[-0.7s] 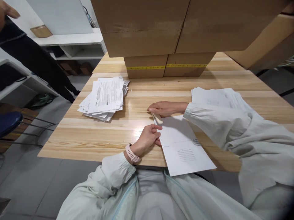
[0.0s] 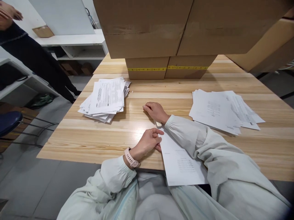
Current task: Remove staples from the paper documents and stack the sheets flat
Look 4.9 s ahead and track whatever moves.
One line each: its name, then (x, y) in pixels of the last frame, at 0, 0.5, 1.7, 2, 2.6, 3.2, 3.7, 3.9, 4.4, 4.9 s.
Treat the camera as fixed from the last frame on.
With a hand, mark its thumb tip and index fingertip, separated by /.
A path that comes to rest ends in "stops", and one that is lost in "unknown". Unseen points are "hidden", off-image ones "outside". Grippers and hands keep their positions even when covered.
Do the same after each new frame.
white document with small text block and oval stamp: (182, 159) (182, 159) (212, 119) (218, 112) stops
densely printed form sheets: (108, 95) (108, 95) (108, 95) (108, 95) (109, 96) (107, 96) (107, 96) (107, 95) (107, 95) (123, 108)
left hand: (162, 140)/(164, 134) (162, 139)/(163, 135) (147, 133)/(149, 129) (117, 113)/(116, 107) (116, 109)/(114, 102) (108, 104)/(109, 102) (104, 104)/(104, 92) (108, 107)/(114, 102) (115, 108)/(116, 106) (129, 132)/(133, 131)

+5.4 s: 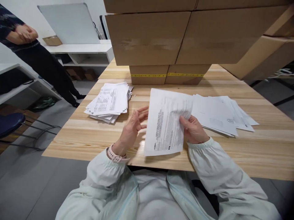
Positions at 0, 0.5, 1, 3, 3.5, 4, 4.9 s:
densely printed form sheets: (167, 122) (164, 133) (162, 140) (166, 148) (181, 153) (197, 158) (162, 144)
white sheet with black logo: hidden hidden hidden (153, 129) (157, 136) (156, 136) hidden
left hand: (138, 110)/(149, 109) (154, 122)/(155, 122) (153, 128)/(154, 130) (153, 130)/(154, 135) (146, 125)/(149, 127) (146, 124)/(150, 127) (163, 139)/(167, 140)
right hand: (180, 117)/(175, 114) (174, 123)/(183, 106) (172, 127)/(176, 116) (178, 128)/(180, 130) unknown

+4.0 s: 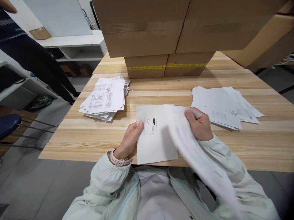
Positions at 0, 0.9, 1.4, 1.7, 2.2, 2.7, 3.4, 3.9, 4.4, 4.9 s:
densely printed form sheets: (200, 156) (162, 143) (172, 141) (175, 141) (143, 105) (174, 134) (182, 140) (181, 121) (180, 121) (176, 143)
left hand: (144, 121)/(149, 124) (163, 138)/(167, 140) (155, 141)/(152, 140) (154, 140)/(151, 137) (120, 123)/(120, 121) (147, 127)/(149, 124) (154, 120)/(157, 120) (161, 128)/(152, 106) (161, 126)/(158, 121) (157, 131)/(153, 119)
right hand: (188, 109)/(187, 119) (182, 133)/(180, 134) (190, 145)/(194, 144) (186, 143)/(192, 139) (191, 129)/(184, 124) (154, 111)/(152, 104) (212, 133)/(194, 115) (183, 126)/(179, 122) (184, 127)/(180, 125) (181, 128)/(179, 127)

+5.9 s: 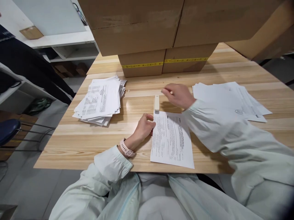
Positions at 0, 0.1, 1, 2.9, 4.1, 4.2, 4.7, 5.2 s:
densely printed form sheets: (171, 139) (170, 140) (171, 142) (229, 99) (221, 107) stops
left hand: (156, 124)/(152, 119) (156, 124)/(152, 119) (156, 124)/(153, 120) (157, 125)/(155, 119) (109, 113)/(106, 104) (100, 109)/(97, 100) (100, 111)/(104, 106) (104, 109)/(105, 109)
right hand: (163, 90)/(162, 95) (153, 90)/(153, 97) (149, 95)/(150, 102) (236, 105)/(229, 103) (117, 106)/(114, 105) (117, 108)/(115, 105) (113, 111)/(111, 111) (108, 108)/(110, 109)

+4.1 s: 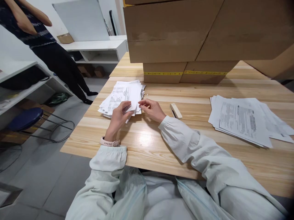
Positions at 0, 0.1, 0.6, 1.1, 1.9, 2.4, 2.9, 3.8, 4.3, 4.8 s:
printed sheets with table and oval stamp: (124, 96) (125, 97) (124, 96) (124, 96) (182, 118) (181, 124) (180, 127) (186, 132) (195, 133) (198, 130)
left hand: (133, 111)/(131, 103) (125, 106)/(123, 98) (125, 108)/(128, 104) (128, 107)/(129, 107) (164, 133)/(161, 121) (173, 118)/(174, 119) (168, 117)/(170, 116) (175, 120)/(179, 124) (182, 131)/(180, 129) (186, 129)/(183, 129)
right hand: (140, 106)/(138, 104) (140, 108)/(138, 105) (135, 110)/(133, 110) (133, 107)/(133, 108) (193, 113)/(188, 114) (221, 126)/(213, 128) (228, 118)/(214, 121) (194, 127)/(199, 115) (195, 135)/(191, 132) (204, 130)/(197, 131)

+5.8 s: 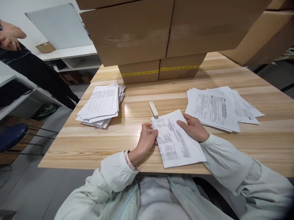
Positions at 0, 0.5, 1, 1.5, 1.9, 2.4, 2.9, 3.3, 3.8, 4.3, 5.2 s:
printed sheets with table and oval stamp: (177, 138) (176, 139) (173, 143) (172, 144) (171, 145) (168, 146) (169, 147) (175, 147) (182, 143) (189, 132) (202, 111)
left hand: (159, 132)/(152, 127) (160, 132)/(159, 127) (158, 131)/(157, 127) (157, 131)/(157, 127) (156, 131)/(155, 127) (154, 131)/(154, 127) (154, 131)/(155, 126) (158, 136)/(157, 132) (161, 133)/(162, 133) (155, 124)/(155, 120) (110, 116)/(107, 108)
right hand: (176, 121)/(175, 116) (182, 109)/(178, 103) (145, 106)/(143, 110) (145, 107)/(145, 109) (144, 103)/(145, 107) (143, 102)/(144, 105) (142, 102)/(143, 104) (176, 105)/(174, 104) (197, 138)/(191, 141) unknown

